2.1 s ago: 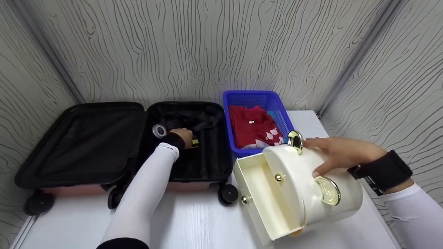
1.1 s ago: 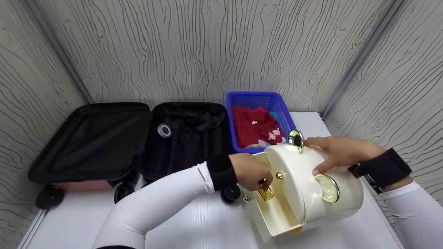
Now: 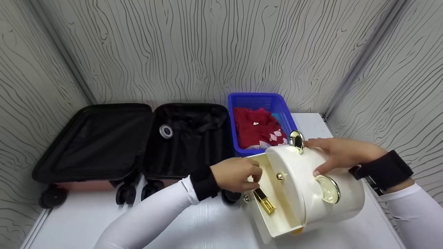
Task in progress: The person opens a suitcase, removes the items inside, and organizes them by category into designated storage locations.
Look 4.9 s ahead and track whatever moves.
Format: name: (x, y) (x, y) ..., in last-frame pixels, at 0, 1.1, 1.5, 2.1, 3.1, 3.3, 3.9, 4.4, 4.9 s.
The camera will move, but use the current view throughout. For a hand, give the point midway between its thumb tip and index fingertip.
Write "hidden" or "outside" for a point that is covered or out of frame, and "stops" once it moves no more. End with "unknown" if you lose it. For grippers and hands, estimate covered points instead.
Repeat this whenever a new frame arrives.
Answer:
left hand: (261, 192) (268, 204) (276, 202) (269, 204) (267, 207) (264, 208) (247, 213) (241, 193) (199, 146)
right hand: (312, 164) (313, 164) (312, 165) (313, 164) (312, 166) (312, 166) (317, 164) (318, 163) (301, 148)

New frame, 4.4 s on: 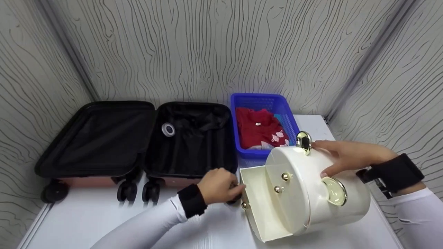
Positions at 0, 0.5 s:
left hand: (242, 193) (201, 145)
right hand: (320, 165) (303, 149)

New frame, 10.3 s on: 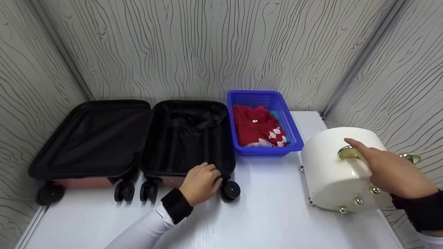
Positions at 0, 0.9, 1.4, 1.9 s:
cream cosmetic organizer with drawers: (347, 170) (345, 145) (332, 128) hidden
right hand: (366, 165) (356, 136) (340, 114) unknown

